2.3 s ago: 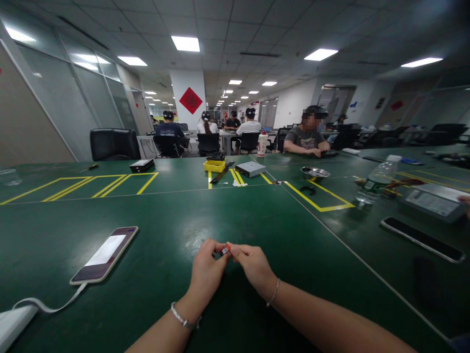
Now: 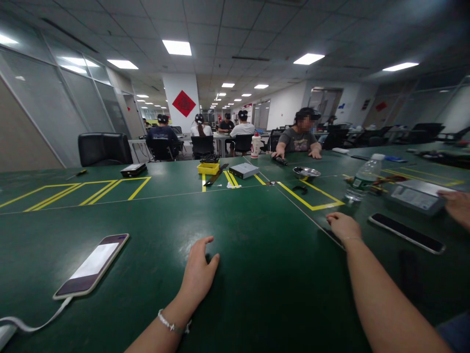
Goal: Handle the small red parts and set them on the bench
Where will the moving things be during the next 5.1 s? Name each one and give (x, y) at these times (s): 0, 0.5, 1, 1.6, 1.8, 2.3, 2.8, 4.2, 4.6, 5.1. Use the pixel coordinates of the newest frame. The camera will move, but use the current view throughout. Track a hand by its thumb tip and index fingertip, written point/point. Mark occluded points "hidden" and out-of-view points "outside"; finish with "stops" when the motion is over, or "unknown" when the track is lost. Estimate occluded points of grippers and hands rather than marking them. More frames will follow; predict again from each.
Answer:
small dark and silver component: hidden hidden (326, 223) hidden hidden hidden hidden (215, 250) stops
left hand: (215, 254)/(213, 239) (217, 257)/(217, 242) (220, 259)/(218, 241) (213, 264)/(221, 247) (213, 264)/(222, 249) (214, 263)/(222, 251) (219, 259)/(221, 248) (214, 243)/(218, 243) (221, 250)/(219, 249) (214, 243)/(222, 262)
right hand: (331, 220)/(327, 219) (321, 210)/(317, 207) (222, 281)/(216, 251) (314, 216)/(316, 206) (324, 223)/(324, 221) (325, 223)/(323, 223) (284, 212)/(279, 210) (319, 224)/(316, 226) (267, 226)/(264, 225) (231, 249)/(230, 250)

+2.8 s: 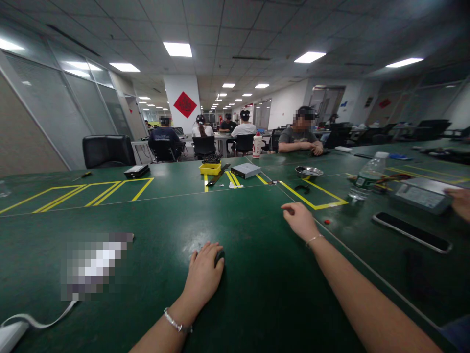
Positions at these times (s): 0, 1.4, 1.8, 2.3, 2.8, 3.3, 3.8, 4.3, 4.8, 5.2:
small red plastic cap: (327, 222) hidden hidden hidden (235, 242) (233, 244) (231, 245) (226, 251) (223, 251) (223, 253)
left hand: (222, 259)/(225, 248) (218, 242)/(222, 243) (224, 250)/(222, 248) (217, 243)/(226, 262) (228, 255)/(223, 255) (220, 244)/(226, 255) (227, 253)/(225, 250) (227, 257)/(222, 255) (223, 256)/(218, 258) (223, 256)/(220, 258)
right hand: (287, 212)/(282, 209) (322, 223)/(319, 225) (269, 226)/(267, 224) (234, 248)/(233, 249) (235, 241)/(235, 244) (233, 245)/(233, 248) (233, 247)/(232, 245) (226, 254)/(228, 250) (226, 249)/(222, 256) (223, 254)/(224, 255)

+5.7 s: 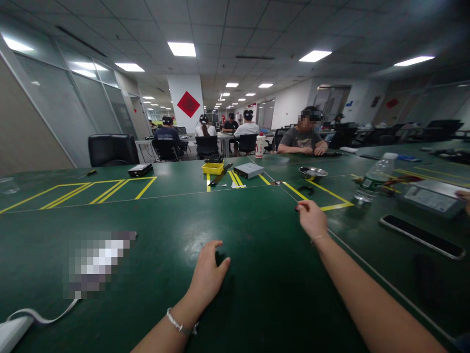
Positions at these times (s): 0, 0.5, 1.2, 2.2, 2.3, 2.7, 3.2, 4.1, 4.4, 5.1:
small red plastic cap: hidden hidden (333, 224) (333, 224) (333, 224) (333, 224) (333, 224) (333, 224) (333, 224) (284, 233)
small dark and silver component: (297, 209) (330, 225) (332, 225) (332, 225) (332, 225) hidden hidden (235, 251) (226, 252) (226, 251)
left hand: (225, 259)/(222, 243) (227, 261)/(228, 247) (225, 260)/(228, 244) (222, 264)/(226, 250) (222, 265)/(226, 250) (223, 265)/(227, 250) (223, 265)/(227, 251) (222, 244)/(234, 245) (225, 251)/(227, 244) (226, 253)/(223, 249)
right hand: (300, 207)/(297, 204) (332, 221)/(327, 221) (247, 238)/(246, 220) (230, 276)/(225, 251) (233, 271)/(227, 250) (325, 218)/(336, 216) unknown

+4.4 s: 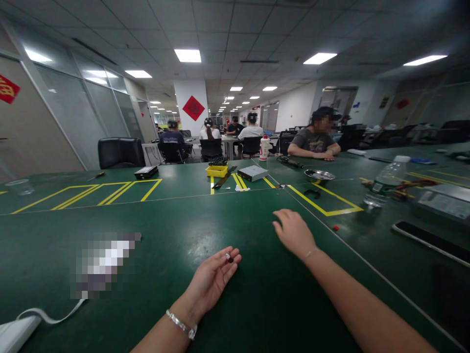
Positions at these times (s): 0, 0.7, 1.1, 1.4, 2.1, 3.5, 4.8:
small red plastic cap: (336, 227) (289, 237) (264, 242) (246, 245) (243, 246) (230, 253) hidden
left hand: (228, 256)/(231, 249) (230, 258)/(227, 254) (232, 256)/(230, 249) (236, 260)/(233, 255) (237, 264)/(236, 253) (231, 259)/(230, 259) (231, 272)/(233, 259)
right hand: (276, 225)/(275, 216) (325, 223)/(321, 224) (256, 234)/(252, 234) (246, 238)/(245, 248) (244, 245)/(242, 248) (234, 253)/(226, 256) (320, 215)/(317, 213)

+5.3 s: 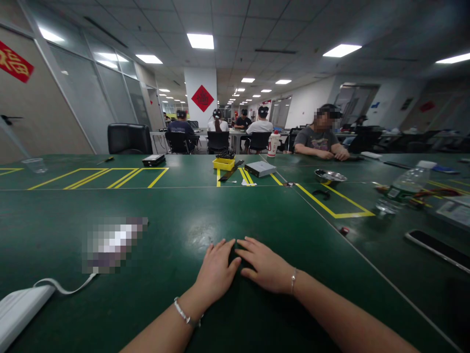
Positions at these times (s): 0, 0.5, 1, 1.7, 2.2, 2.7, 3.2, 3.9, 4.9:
small red plastic cap: (346, 231) (346, 231) (346, 231) (346, 231) hidden hidden hidden hidden (247, 247)
small dark and silver component: (343, 230) hidden hidden (245, 245) (239, 255) (240, 253) (239, 252) (237, 252) (241, 250)
left hand: (238, 259)/(237, 241) (238, 262)/(240, 245) (237, 262)/(242, 248) (236, 248)/(244, 243) (238, 255)/(239, 246) (243, 256)/(240, 248) (246, 255)/(244, 261) (241, 255)/(236, 249) (242, 255)/(238, 249)
right hand: (243, 269)/(236, 250) (334, 223)/(346, 224) (344, 229)/(343, 230) (251, 247)/(247, 245) (310, 218)/(311, 211) (338, 230)/(336, 232) (269, 241)/(268, 236) (255, 246)/(253, 243) (244, 247)/(244, 247)

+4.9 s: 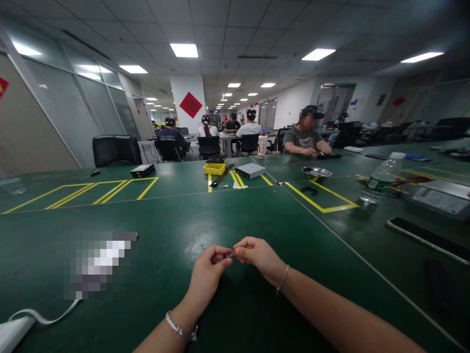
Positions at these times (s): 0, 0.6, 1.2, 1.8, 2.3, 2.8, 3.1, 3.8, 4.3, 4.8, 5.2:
small red plastic cap: (234, 251) (230, 250) (227, 249) hidden hidden hidden (338, 226) stops
small dark and silver component: (229, 255) (226, 253) (223, 251) (227, 255) (321, 217) (329, 221) (334, 223) hidden hidden hidden (242, 250)
left hand: (233, 259)/(230, 254) (230, 256)/(228, 252) (226, 253)/(223, 251) (231, 260)/(227, 254) (226, 262)/(227, 253) (226, 264)/(230, 256) (227, 264)/(229, 246) (232, 272)/(237, 255) (231, 274)/(236, 255) (231, 274)/(236, 257) (233, 261)/(235, 256)
right hand: (234, 251)/(235, 251) (236, 241)/(227, 250) (234, 244)/(224, 251) (230, 251)/(228, 248) (322, 213)/(318, 213) unknown

